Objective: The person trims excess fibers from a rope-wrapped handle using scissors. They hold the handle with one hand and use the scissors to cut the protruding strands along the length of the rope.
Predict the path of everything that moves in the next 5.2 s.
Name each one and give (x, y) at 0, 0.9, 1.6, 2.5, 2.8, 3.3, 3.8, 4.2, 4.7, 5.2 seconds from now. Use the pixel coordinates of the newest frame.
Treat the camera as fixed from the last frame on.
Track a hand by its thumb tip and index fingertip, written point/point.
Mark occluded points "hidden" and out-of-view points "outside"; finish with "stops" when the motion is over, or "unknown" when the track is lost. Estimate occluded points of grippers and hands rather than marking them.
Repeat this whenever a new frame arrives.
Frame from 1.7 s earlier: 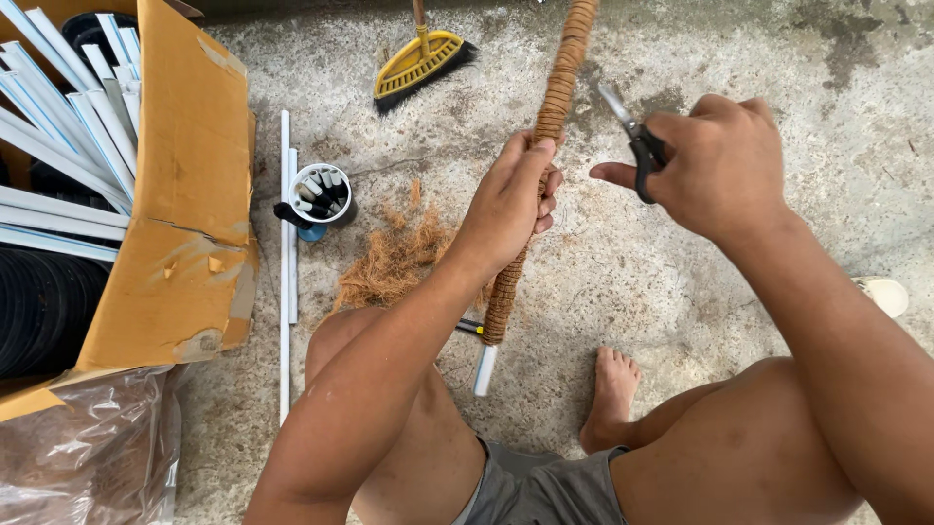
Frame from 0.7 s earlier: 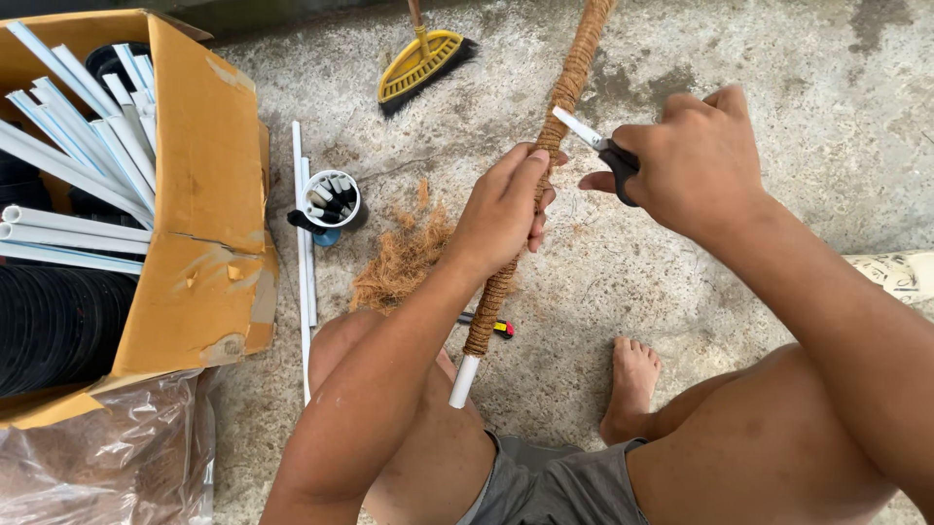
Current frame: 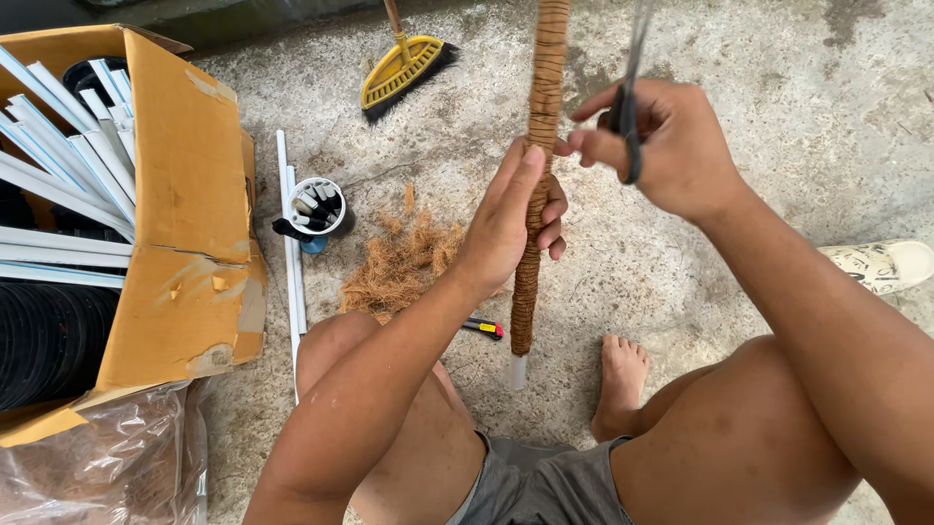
brown coir-wrapped white pole: (539, 175) (534, 192) (534, 194) (529, 196) (528, 198) (526, 202) (529, 200) stops
black-handled scissors: (628, 96) (604, 128) (610, 130) (588, 131) (598, 127) (601, 137) (590, 137) (577, 134) (612, 125) (606, 128)
left hand: (538, 158)/(569, 158) (529, 150)/(559, 178) (532, 147)/(561, 177) (541, 152)/(553, 185) (538, 150)/(553, 183) (516, 137)/(559, 163) (517, 141)/(558, 167) (519, 141)/(556, 165) stops
right hand: (575, 142)/(589, 126) (593, 149)/(635, 125) (596, 154)/(640, 130) (603, 153)/(627, 124) (605, 152)/(639, 133) (582, 170)/(630, 143) (590, 157)/(633, 138) (573, 161)/(615, 141) (597, 175)/(648, 139) (602, 175)/(648, 129)

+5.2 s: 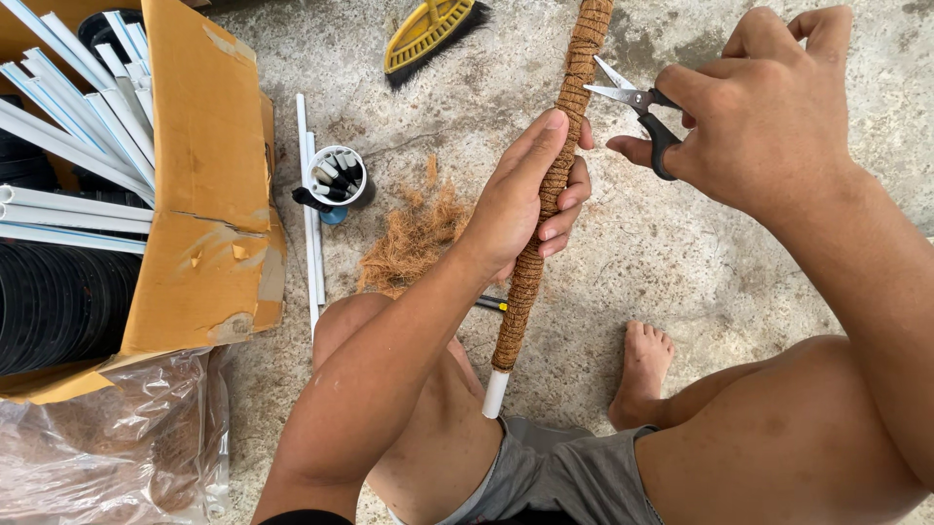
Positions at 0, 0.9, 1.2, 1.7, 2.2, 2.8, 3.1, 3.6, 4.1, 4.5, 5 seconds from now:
black-handled scissors: (644, 102) (636, 108) (630, 108) (627, 105) (643, 104) (654, 101) (665, 82) (656, 83) (655, 100) (670, 96) (669, 105)
left hand: (553, 119)/(589, 149) (553, 116)/(582, 149) (554, 116)/(584, 149) (560, 120)/(582, 153) (566, 131)/(577, 151) (569, 126)/(565, 143) (571, 123)/(598, 149) (580, 127)/(591, 157) (598, 150)/(579, 165) (584, 151)/(573, 174) (587, 153)/(577, 172)
right hand: (636, 153)/(691, 103) (635, 154)/(683, 105) (632, 154)/(681, 102) (631, 137)/(686, 95) (647, 151)/(700, 103) (654, 153)/(707, 131) (670, 142)/(715, 88) (674, 126)/(716, 90) (659, 149)/(705, 101) (670, 149)/(717, 105) (666, 148)/(714, 110)

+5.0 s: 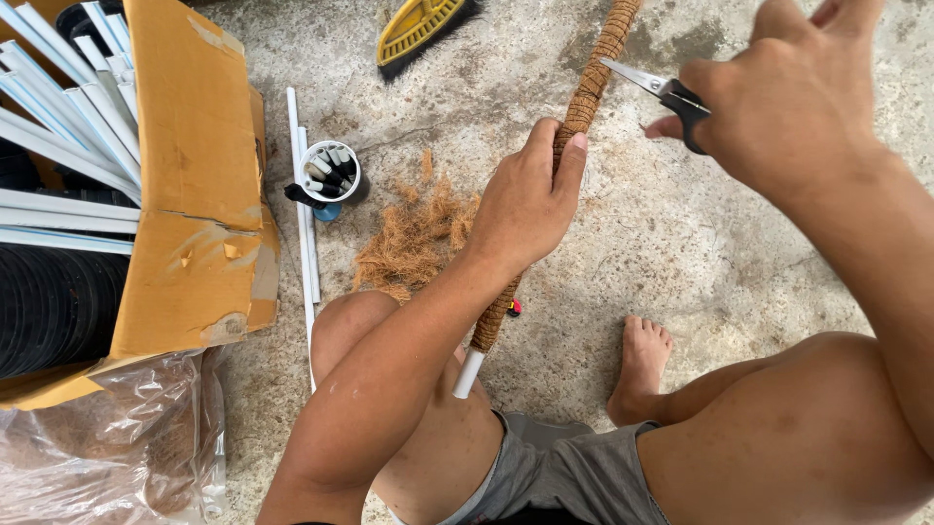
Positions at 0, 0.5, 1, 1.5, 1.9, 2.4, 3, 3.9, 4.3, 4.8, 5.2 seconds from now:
brown coir-wrapped white pole: (562, 163) (565, 162) (570, 166) (560, 162) (567, 161) (552, 147) (550, 165) (570, 138) (620, 95) (562, 154) (550, 182)
black-handled scissors: (667, 92) (660, 94) (659, 105) (645, 125) (643, 125) (644, 103) (644, 99) (701, 61) (671, 69) (670, 130) (644, 157)
left hand: (583, 142)/(572, 161) (587, 147)/(568, 155) (596, 154)/(572, 151) (587, 154)/(572, 174) (593, 161)/(577, 169) (589, 134)/(578, 146) (576, 136)/(564, 131) (588, 149)/(573, 122) (600, 151)/(596, 94) (568, 101)/(595, 99) (561, 91)/(608, 127)
right hand: (663, 136)/(713, 97) (681, 123)/(724, 82) (670, 139)/(710, 114) (652, 171)/(685, 121) (651, 160)/(689, 130) (644, 149)/(691, 100) (637, 135)/(685, 97) (622, 112)/(642, 69) (590, 132)/(606, 110) (609, 187)/(633, 149) (602, 229)/(653, 188)

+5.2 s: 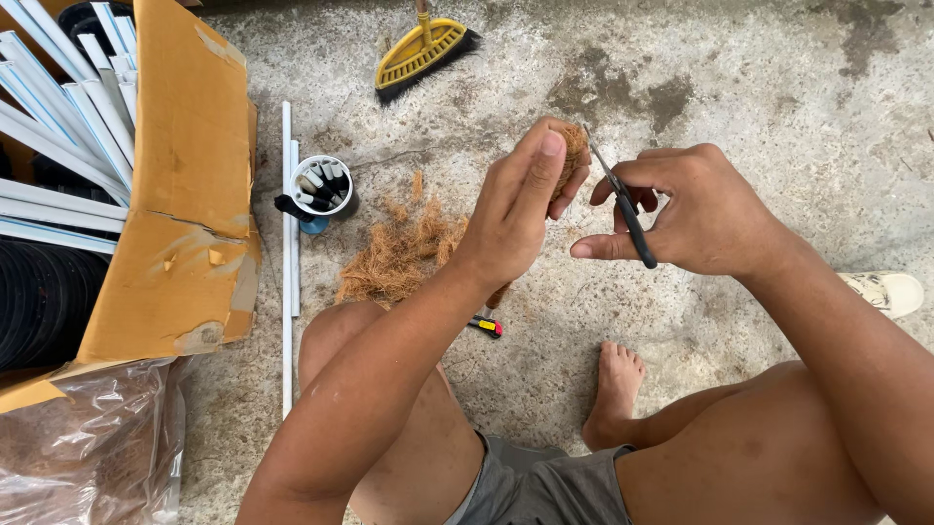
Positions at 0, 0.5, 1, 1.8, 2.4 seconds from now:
brown coir-wrapped white pole: (534, 211) (528, 208) (542, 178) (602, 153) (581, 135)
black-handled scissors: (619, 194) (619, 182) (595, 198) (595, 183) (592, 199)
left hand: (545, 134)/(586, 166) (533, 128)/(566, 154) (559, 128)/(560, 100) (562, 152)/(550, 107) (564, 157)/(553, 113)
right hand: (581, 256)/(626, 222) (579, 237)/(614, 221) (551, 251)/(595, 226) (555, 235)/(628, 235) (550, 250)/(627, 250)

